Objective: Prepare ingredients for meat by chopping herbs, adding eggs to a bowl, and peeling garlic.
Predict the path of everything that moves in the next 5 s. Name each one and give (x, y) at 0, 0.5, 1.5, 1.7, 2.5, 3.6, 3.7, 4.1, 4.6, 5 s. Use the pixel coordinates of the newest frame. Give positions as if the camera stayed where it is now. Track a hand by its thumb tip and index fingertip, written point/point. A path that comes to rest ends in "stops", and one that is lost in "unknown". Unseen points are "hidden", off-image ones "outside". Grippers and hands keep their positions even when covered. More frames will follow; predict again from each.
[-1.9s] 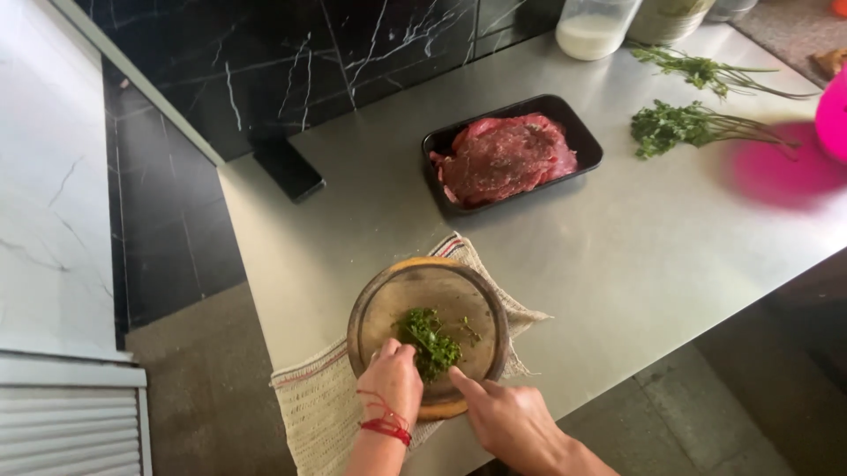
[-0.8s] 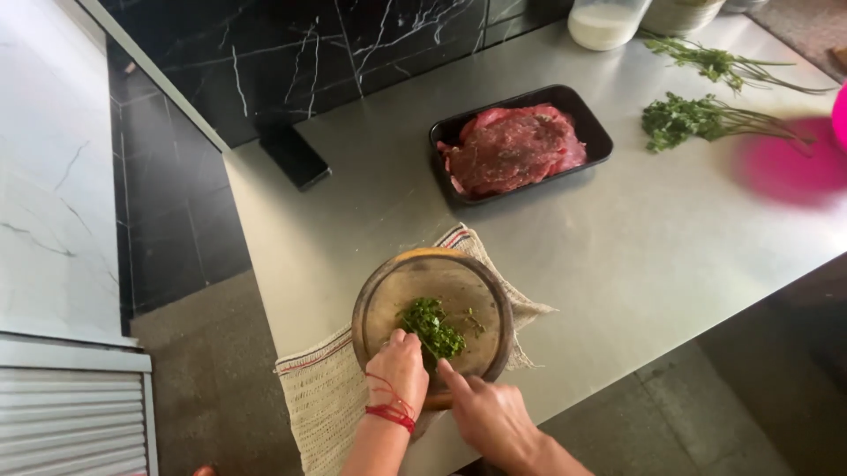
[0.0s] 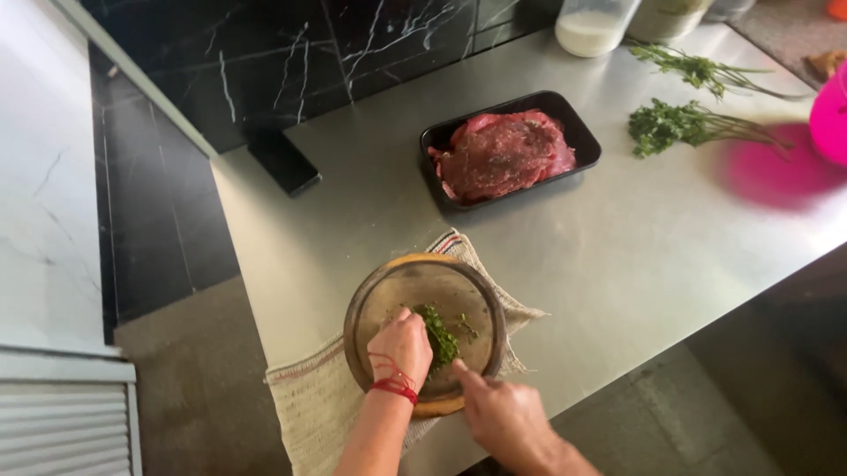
dark-handled kitchen knife: (449, 360) (457, 349) (428, 367) (433, 375) (446, 348) (447, 353) (448, 361) (433, 379) (421, 373) (427, 368)
pile of chopped green herbs: (434, 336) (423, 339) (420, 337) (421, 338) (430, 340) (423, 346) stops
left hand: (419, 328)/(420, 334) (396, 355)/(400, 337) (396, 359)/(402, 356) (398, 359)/(403, 357) (406, 338)/(410, 334) (397, 354)/(397, 339) (398, 353)/(399, 335) (399, 354)/(399, 354) (392, 358)/(395, 355) (392, 353)/(399, 347)
right hand: (466, 395)/(458, 362) (491, 382)/(474, 354) (455, 410)/(444, 374) (460, 415)/(446, 382) (467, 386)/(456, 355) (484, 380)/(465, 357) (484, 392)/(463, 369) (465, 413)/(448, 384) (452, 413)/(438, 378) (459, 401)/(442, 370)

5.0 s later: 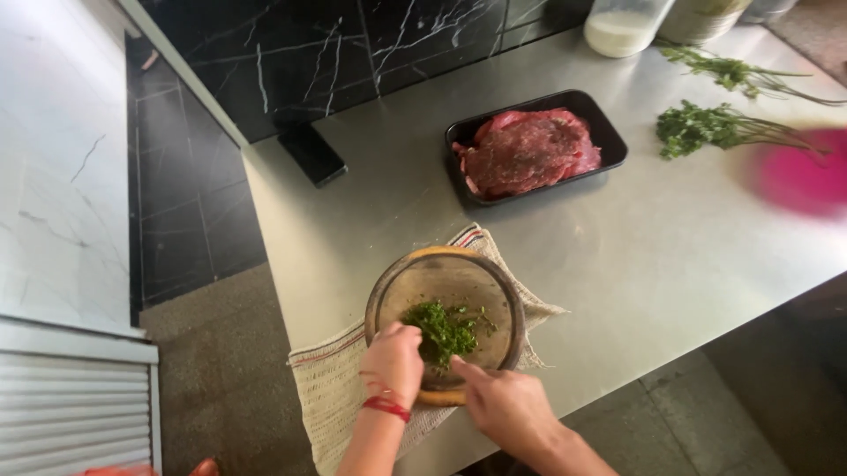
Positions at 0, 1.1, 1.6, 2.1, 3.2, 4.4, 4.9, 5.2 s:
dark-handled kitchen knife: (446, 356) (474, 359) (490, 363) (487, 353) (491, 331) (580, 302) outside outside
left hand: (410, 342)/(417, 336) (457, 371)/(470, 339) (419, 343)/(439, 300) (433, 363)/(451, 318) (418, 336)/(422, 317) unknown
right hand: (476, 389)/(461, 358) (485, 372)/(476, 344) (513, 383)/(518, 355) (520, 379)/(530, 370) (529, 377)/(524, 350) (581, 345)/(577, 347) outside outside

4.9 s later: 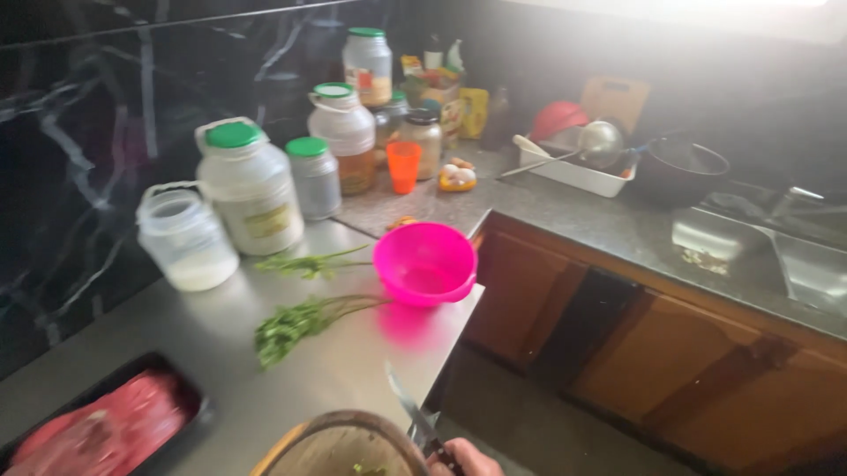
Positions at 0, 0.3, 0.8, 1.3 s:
dark-handled kitchen knife: (417, 418) (480, 326) (449, 212) (442, 224)
pile of chopped green herbs: hidden hidden (404, 202) (428, 196)
right hand: (436, 463)/(435, 466) (491, 367)/(486, 359) (477, 214)/(469, 205) (461, 211)/(449, 211)

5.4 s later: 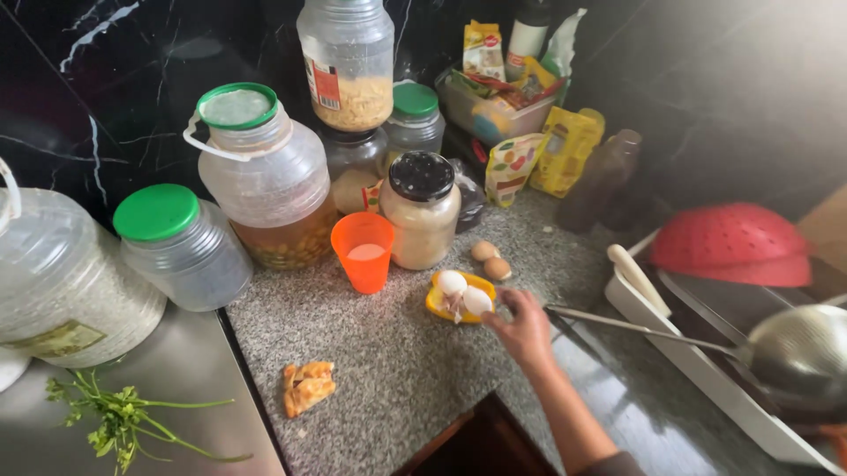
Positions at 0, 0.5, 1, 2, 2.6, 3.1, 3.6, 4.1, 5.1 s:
dark-handled kitchen knife: (506, 309) (391, 337) (411, 325) (452, 302) (366, 448) (329, 450) outside outside outside
white egg: (478, 301) (421, 323) (414, 321) (430, 340) (347, 445) (312, 457) outside outside outside
white egg: (453, 283) (453, 283) (457, 283) (324, 434) outside outside outside outside hidden
right hand: (486, 321)/(498, 293) (428, 346)/(427, 316) (458, 298)/(464, 275) (434, 358)/(434, 330) (348, 472)/(351, 432) outside/(313, 441) outside outside outside

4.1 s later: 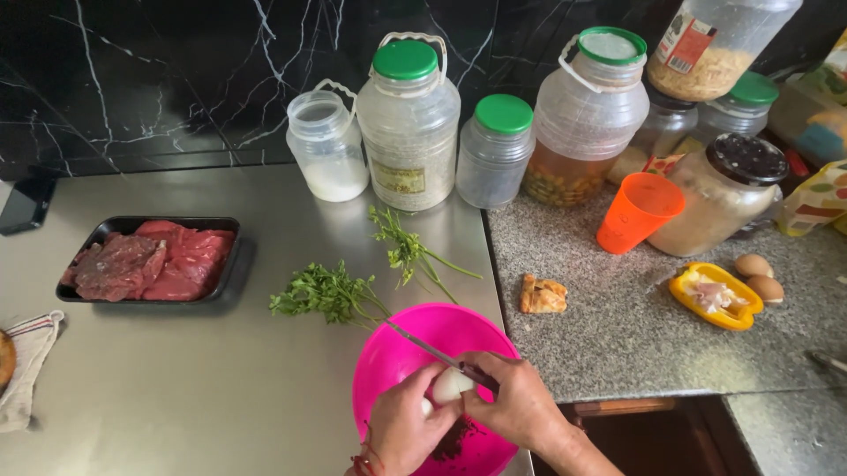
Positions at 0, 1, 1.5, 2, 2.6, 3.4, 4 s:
dark-handled kitchen knife: (439, 356) (497, 361) outside outside (546, 335) (453, 355) (438, 351)
white egg: (453, 385) (455, 390) outside hidden hidden hidden hidden
white egg: (423, 407) hidden hidden hidden hidden (440, 382) (435, 383)
left hand: (457, 405)/(446, 369) (432, 412)/(439, 366) unknown
right hand: (473, 400)/(462, 363) (487, 415)/(475, 391) outside (536, 446)/(530, 431) (538, 368)/(556, 346) (453, 408)/(455, 371) (446, 406)/(453, 366)

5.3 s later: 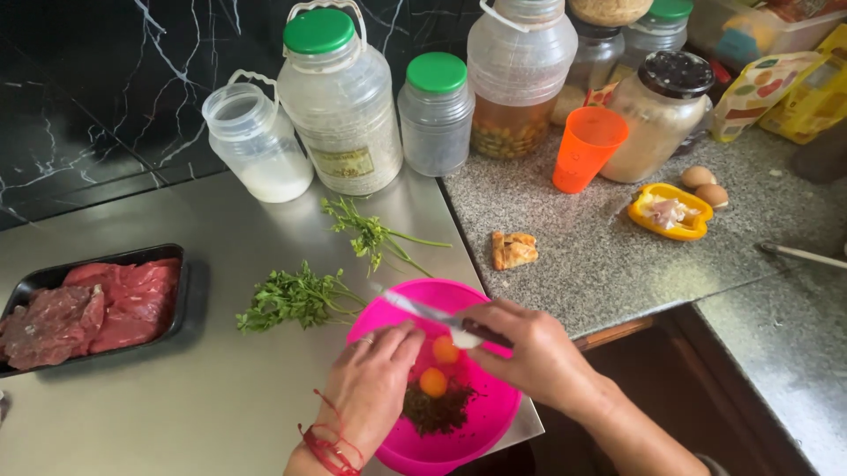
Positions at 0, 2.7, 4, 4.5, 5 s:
dark-handled kitchen knife: (439, 316) (728, 171) outside outside outside
partial garlic bulb: (668, 212) (681, 218) outside outside outside
left hand: (407, 358)/(419, 331) (587, 310)/(568, 289) outside outside outside
right hand: (477, 356)/(463, 320) (700, 213)/(693, 211) outside outside outside

